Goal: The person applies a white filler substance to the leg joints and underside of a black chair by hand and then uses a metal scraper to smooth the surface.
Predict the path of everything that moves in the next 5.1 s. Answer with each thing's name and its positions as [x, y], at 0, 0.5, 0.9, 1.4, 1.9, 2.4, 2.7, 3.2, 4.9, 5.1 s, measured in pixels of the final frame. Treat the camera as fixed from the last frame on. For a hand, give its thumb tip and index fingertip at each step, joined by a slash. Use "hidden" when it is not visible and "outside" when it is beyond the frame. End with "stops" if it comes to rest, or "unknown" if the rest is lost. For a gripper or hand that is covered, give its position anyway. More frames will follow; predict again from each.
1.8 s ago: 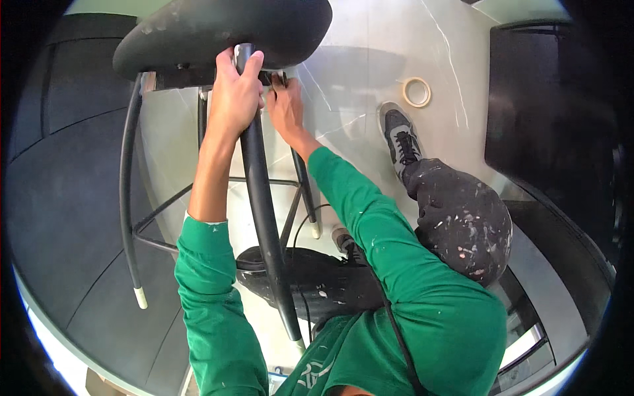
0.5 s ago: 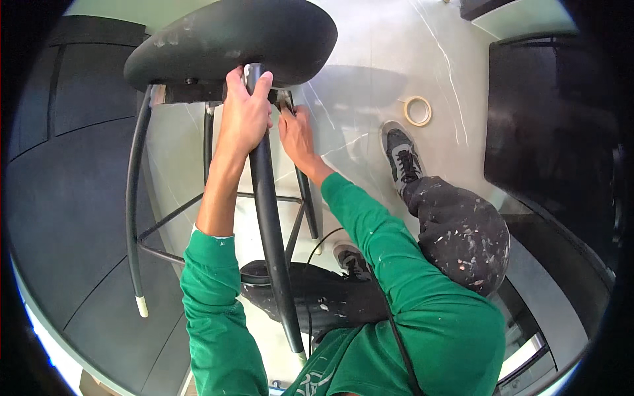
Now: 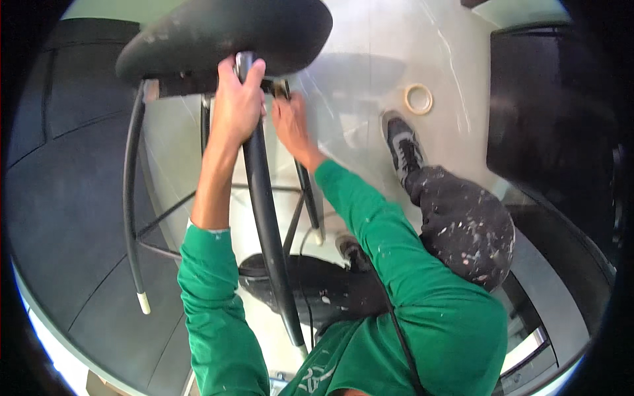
flat gray scraper: [281, 92] [291, 108] [288, 108] [275, 96] [276, 94] [277, 90] [276, 89] [279, 87] [278, 89] [272, 90]
right hand: [271, 102]/[273, 93] [290, 115]/[292, 103] [287, 107]/[291, 95] [268, 102]/[272, 98] [269, 102]/[272, 95] [271, 101]/[274, 94] [268, 100]/[272, 93] [270, 97]/[272, 87] [272, 98]/[274, 93] [265, 98]/[268, 89]

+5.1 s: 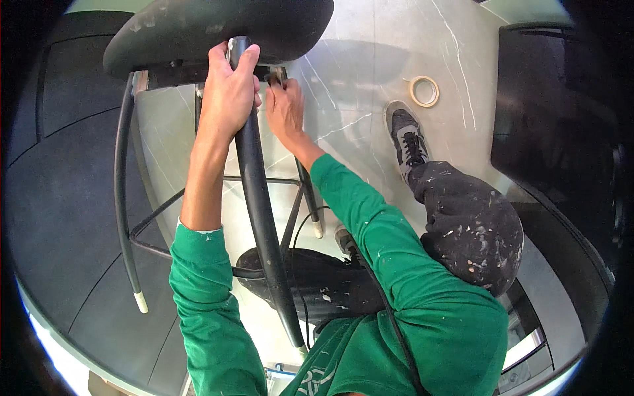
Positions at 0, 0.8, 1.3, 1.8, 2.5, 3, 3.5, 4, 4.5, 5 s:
black bar chair: [221, 29] [222, 25] [217, 27] [209, 31] [215, 34] [209, 34] [214, 32] [214, 30] [206, 37] [211, 32]
flat gray scraper: [276, 79] [280, 79] [278, 73] [276, 81] [277, 73] [278, 97] [284, 86] [280, 77] [277, 83] [286, 103]
left hand: [259, 47]/[233, 50] [260, 46]/[238, 49] [258, 49]/[238, 53] [255, 47]/[233, 50] [257, 48]/[233, 50] [249, 48]/[229, 53] [249, 47]/[228, 53] [250, 45]/[228, 49] [246, 51]/[224, 56] [250, 46]/[227, 51]
right hand: [269, 87]/[272, 79] [271, 90]/[274, 78] [273, 83]/[274, 71] [274, 90]/[274, 78] [272, 88]/[274, 76] [281, 101]/[281, 93] [280, 96]/[281, 88] [275, 84]/[274, 76] [273, 94]/[274, 83] [284, 95]/[288, 88]

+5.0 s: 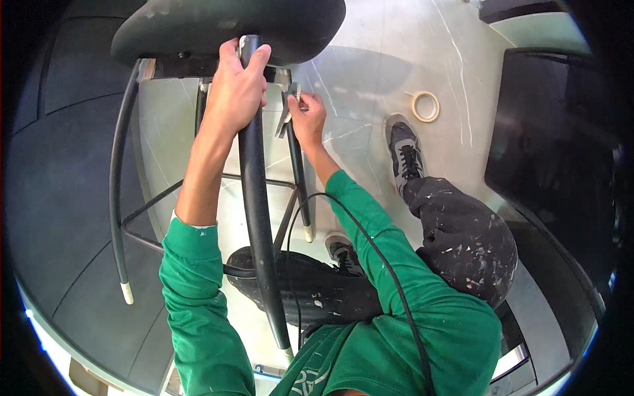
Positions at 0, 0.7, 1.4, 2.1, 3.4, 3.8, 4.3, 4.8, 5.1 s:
flat gray scraper: [290, 106] [286, 92] [290, 91] [288, 94] [288, 89] [282, 92] [290, 77] [288, 88] [283, 76]
right hand: [289, 97]/[293, 91] [285, 91]/[287, 93] [284, 96]/[287, 91] [282, 98]/[284, 88] [284, 94]/[285, 88] [282, 88]/[284, 86] [288, 80]/[287, 75] [281, 87]/[283, 83] [280, 82]/[281, 81]

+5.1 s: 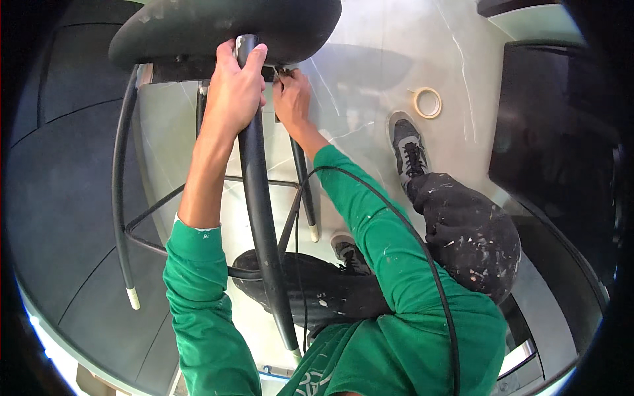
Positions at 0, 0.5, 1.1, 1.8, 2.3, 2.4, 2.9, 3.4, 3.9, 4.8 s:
flat gray scraper: [280, 79] [277, 84] [277, 83] [276, 113] [303, 111] [303, 110] [296, 104] [276, 87] [278, 80] [280, 83]
left hand: [268, 47]/[243, 48] [262, 47]/[239, 49] [261, 50]/[239, 54] [256, 50]/[234, 53] [255, 48]/[235, 52] [254, 49]/[235, 52] [254, 50]/[234, 53] [257, 50]/[235, 53] stops
right hand: [279, 85]/[279, 84] [274, 91]/[275, 89] [274, 95]/[274, 91] [278, 117]/[278, 114] [304, 101]/[297, 101] [301, 104]/[296, 100] [286, 105]/[286, 95] [272, 95]/[276, 83] [272, 93]/[274, 83] [273, 97]/[275, 88]

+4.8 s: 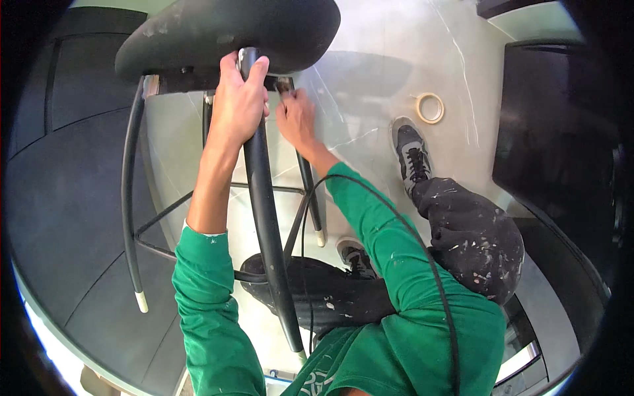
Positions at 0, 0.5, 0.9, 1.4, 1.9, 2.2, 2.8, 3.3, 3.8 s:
black bar chair: [230, 37] [229, 38] [224, 41] [218, 50] [221, 54] [218, 55] [217, 56] [217, 61] [218, 54]
flat gray scraper: [285, 91] [284, 95] [282, 95] [307, 94] [293, 82] [283, 79] [284, 82] [282, 79] [287, 85]
right hand: [279, 105]/[280, 96] [280, 107]/[280, 97] [281, 103]/[283, 95] [307, 101]/[307, 96] [299, 90]/[289, 79] [301, 87]/[287, 76] [292, 87]/[278, 78] [287, 85]/[273, 77] [304, 91]/[284, 80]

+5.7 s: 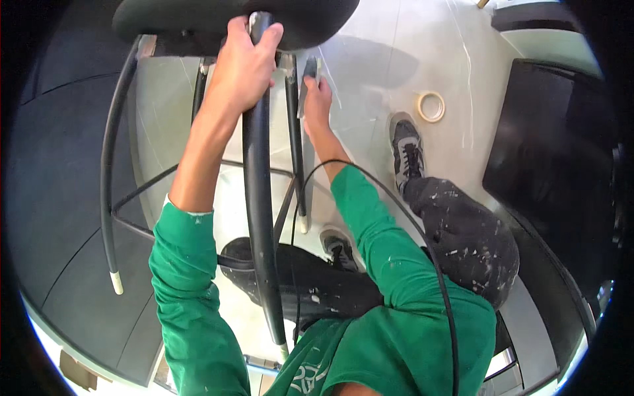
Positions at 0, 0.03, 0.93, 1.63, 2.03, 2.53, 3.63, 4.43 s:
black bar chair: [237, 10] [242, 11] outside [237, 5] [234, 8] [231, 12] [246, 1] [234, 3]
flat gray scraper: [308, 81] [312, 82] [300, 76] [295, 75] [303, 68] [290, 81] [301, 64] [293, 80]
left hand: [278, 27]/[249, 29] [281, 26]/[252, 28] [288, 22]/[258, 21] [289, 20]/[259, 18] unknown
right hand: [304, 75]/[303, 82] [304, 75]/[304, 83] [292, 79]/[301, 68] [290, 81]/[296, 69] [292, 80]/[299, 66] [287, 89]/[294, 77] [289, 78]/[297, 64] [286, 86]/[294, 71]

